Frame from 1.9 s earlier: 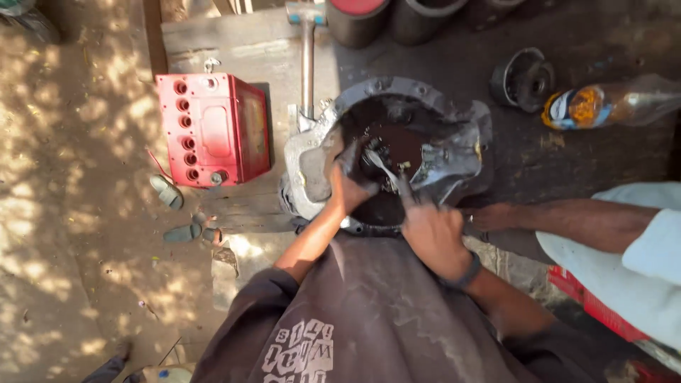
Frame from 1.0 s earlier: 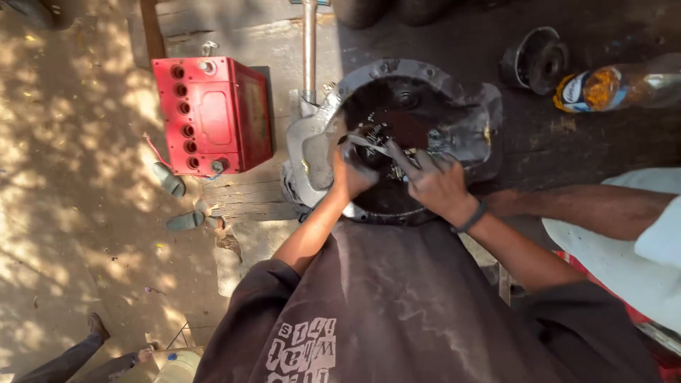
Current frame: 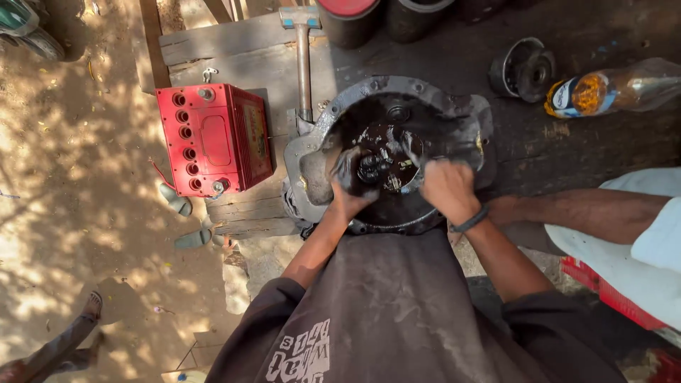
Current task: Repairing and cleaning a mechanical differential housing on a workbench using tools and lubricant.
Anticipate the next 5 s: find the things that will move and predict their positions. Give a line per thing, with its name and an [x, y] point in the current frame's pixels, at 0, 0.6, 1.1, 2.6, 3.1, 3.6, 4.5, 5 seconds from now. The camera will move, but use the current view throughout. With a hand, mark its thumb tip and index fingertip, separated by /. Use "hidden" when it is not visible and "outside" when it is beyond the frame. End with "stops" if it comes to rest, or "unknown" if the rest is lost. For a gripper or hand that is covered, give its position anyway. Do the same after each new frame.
cylindrical metal gear assembly: [368, 170] [371, 177] [364, 172] [382, 131] [343, 154] [362, 165] [373, 153] [378, 149]
white toothbrush: [413, 160] [405, 185] [387, 177] [473, 183] [460, 188] [458, 179] [412, 188] [413, 183]
left hand: [379, 178]/[365, 150] [380, 194]/[363, 154] [380, 178]/[361, 141] [385, 157]/[399, 97] [360, 152]/[358, 135] [348, 146]/[362, 146] [367, 129]/[379, 135] [372, 130]/[384, 130]
right hand: [426, 182]/[432, 175] [423, 209]/[414, 187] [406, 203]/[405, 188] [475, 197]/[480, 182] [469, 210]/[473, 191] [463, 195]/[460, 173] [407, 200]/[418, 182] [408, 199]/[420, 182]

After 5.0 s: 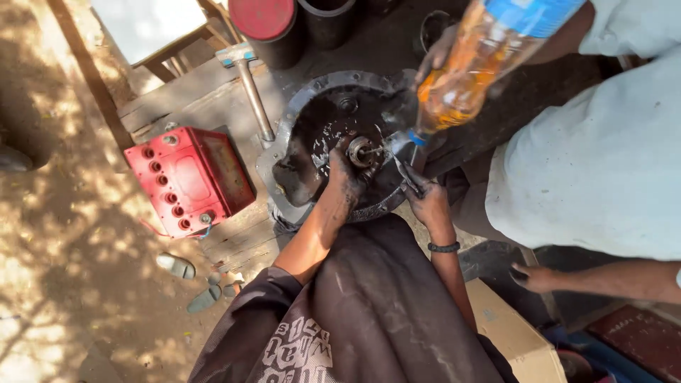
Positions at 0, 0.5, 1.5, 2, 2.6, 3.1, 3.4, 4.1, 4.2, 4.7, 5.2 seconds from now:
cylindrical metal gear assembly: [361, 152] [365, 166] [366, 168] [369, 168] [368, 165] [378, 167] [377, 157] [381, 155] [379, 154] [372, 155] [373, 150]
white toothbrush: [403, 172] [400, 171] [404, 170] [405, 171] [407, 175] [412, 177] [416, 179] [412, 178] stops
left hand: [350, 137]/[360, 134] [351, 152]/[364, 148] [353, 152]/[365, 152] [357, 151]/[364, 150] [356, 148]/[366, 151] [360, 136]/[378, 143] [387, 166]/[380, 140] [386, 169]/[381, 132] [384, 174]/[382, 137] [382, 170]/[379, 138] [378, 159]/[378, 132]

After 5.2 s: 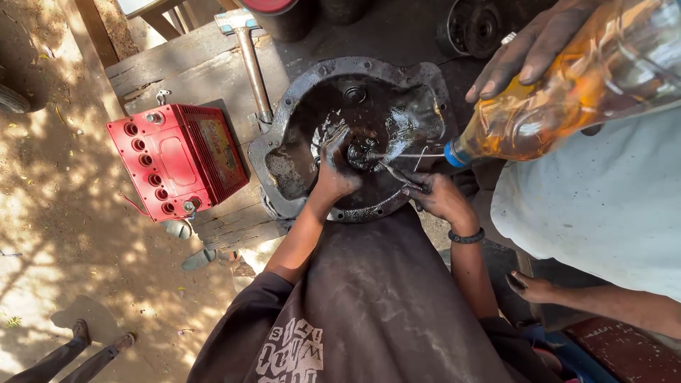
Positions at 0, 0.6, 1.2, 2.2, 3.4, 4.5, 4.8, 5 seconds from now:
cylindrical metal gear assembly: [363, 153] [362, 152] [359, 152] [363, 153] [351, 148] [368, 159] [370, 179] [376, 187]
white toothbrush: [400, 177] [411, 180] [386, 171] [399, 175] [447, 181] [453, 182] [418, 192] [403, 187]
left hand: [367, 162]/[370, 135] [375, 161]/[370, 132] [361, 172]/[369, 138] [376, 159]/[365, 126] [351, 187]/[360, 115] [366, 179]/[377, 141] [375, 197]/[385, 162] [371, 204]/[390, 177]
right hand: [404, 192]/[404, 176] [425, 202]/[422, 178] [412, 193]/[407, 175] [409, 198]/[407, 176] [457, 204]/[459, 187] [456, 202]/[461, 186] [435, 212]/[433, 193] [426, 207]/[418, 187]

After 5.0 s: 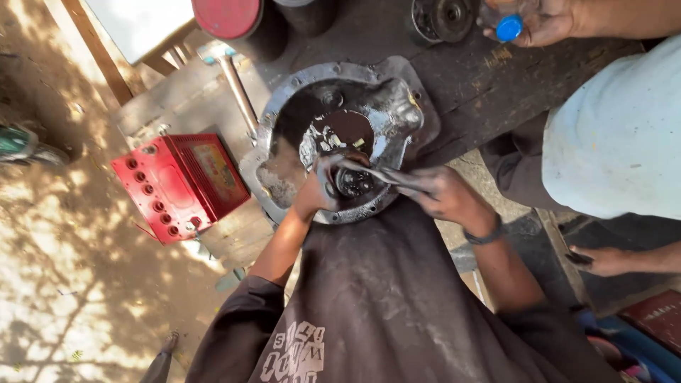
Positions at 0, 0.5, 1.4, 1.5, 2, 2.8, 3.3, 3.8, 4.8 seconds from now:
cylindrical metal gear assembly: [353, 180] [349, 183] [352, 174] [354, 179] [347, 169] [366, 178] [360, 171] [369, 167] [377, 151]
white toothbrush: [381, 176] [390, 180] [401, 182] [404, 166] [393, 170] [391, 171] [408, 180] [401, 167] [392, 156]
left hand: [352, 198]/[365, 168] [347, 197]/[360, 164] [361, 193]/[364, 158] [363, 196]/[366, 159] [356, 195]/[360, 152] [369, 198]/[381, 165] [369, 189]/[377, 156] [382, 187]/[385, 154] [394, 163]/[377, 129]
right hand: [408, 192]/[395, 173] [421, 196]/[402, 175] [434, 205]/[405, 172] [430, 193]/[437, 192] [429, 196]/[411, 174] [440, 204]/[434, 191] [444, 207]/[426, 184] [443, 202]/[435, 191] [392, 200]/[400, 165]

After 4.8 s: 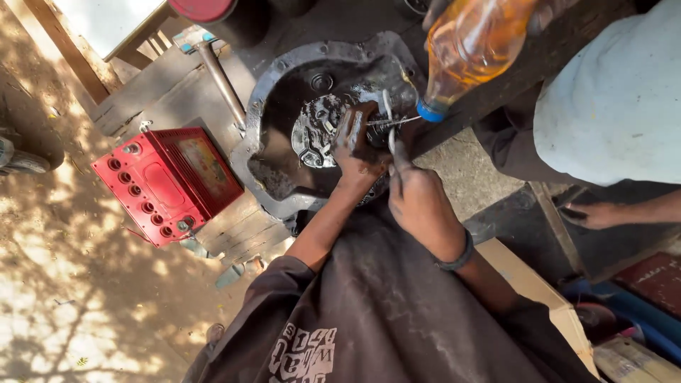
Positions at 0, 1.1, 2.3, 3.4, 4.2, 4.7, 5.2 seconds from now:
cylindrical metal gear assembly: [376, 130] [357, 106] [354, 120] [348, 124] [343, 115] [353, 124] [356, 125]
white toothbrush: [392, 134] [384, 133] [375, 138] [365, 126] [374, 141] [417, 155] [418, 148]
left hand: [394, 141]/[374, 105] [377, 119]/[341, 92] [371, 120]/[351, 104] [329, 98]/[354, 99] [322, 97]/[359, 95] [330, 110]/[367, 103] [337, 109]/[350, 109]
right hand: [394, 179]/[401, 143] [386, 181]/[388, 147] [370, 160]/[375, 152] [373, 165]/[374, 129] [381, 182]/[380, 148] [421, 202]/[426, 163] [422, 189]/[423, 153]

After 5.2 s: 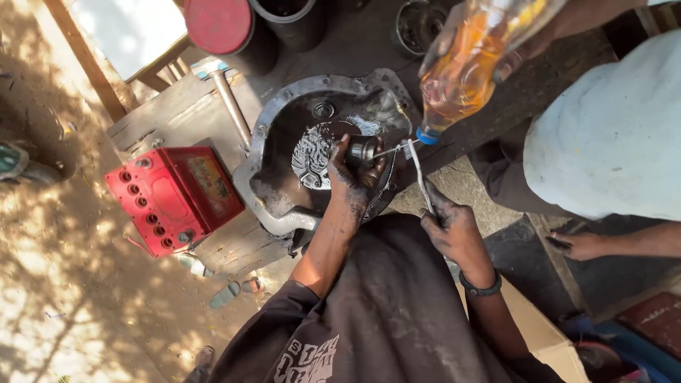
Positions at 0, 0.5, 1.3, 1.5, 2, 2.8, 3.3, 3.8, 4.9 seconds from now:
white toothbrush: [420, 177] [415, 177] [410, 173] [411, 171] [375, 183] [384, 165] [389, 167] [372, 177] [367, 180]
left hand: [345, 137]/[357, 137] [335, 136]/[359, 147] [338, 128]/[369, 131] [335, 129]/[370, 135] [344, 136]/[370, 139] [346, 134]/[367, 158] [347, 130]/[370, 144] [345, 140]/[364, 148] [347, 136]/[368, 143]
right hand: [423, 216]/[425, 181] [421, 210]/[426, 179] [414, 205]/[419, 175] [415, 203]/[420, 175] [391, 211]/[383, 179] [412, 199]/[398, 189] [393, 206]/[391, 180] [385, 218]/[387, 176] [384, 221]/[380, 179]

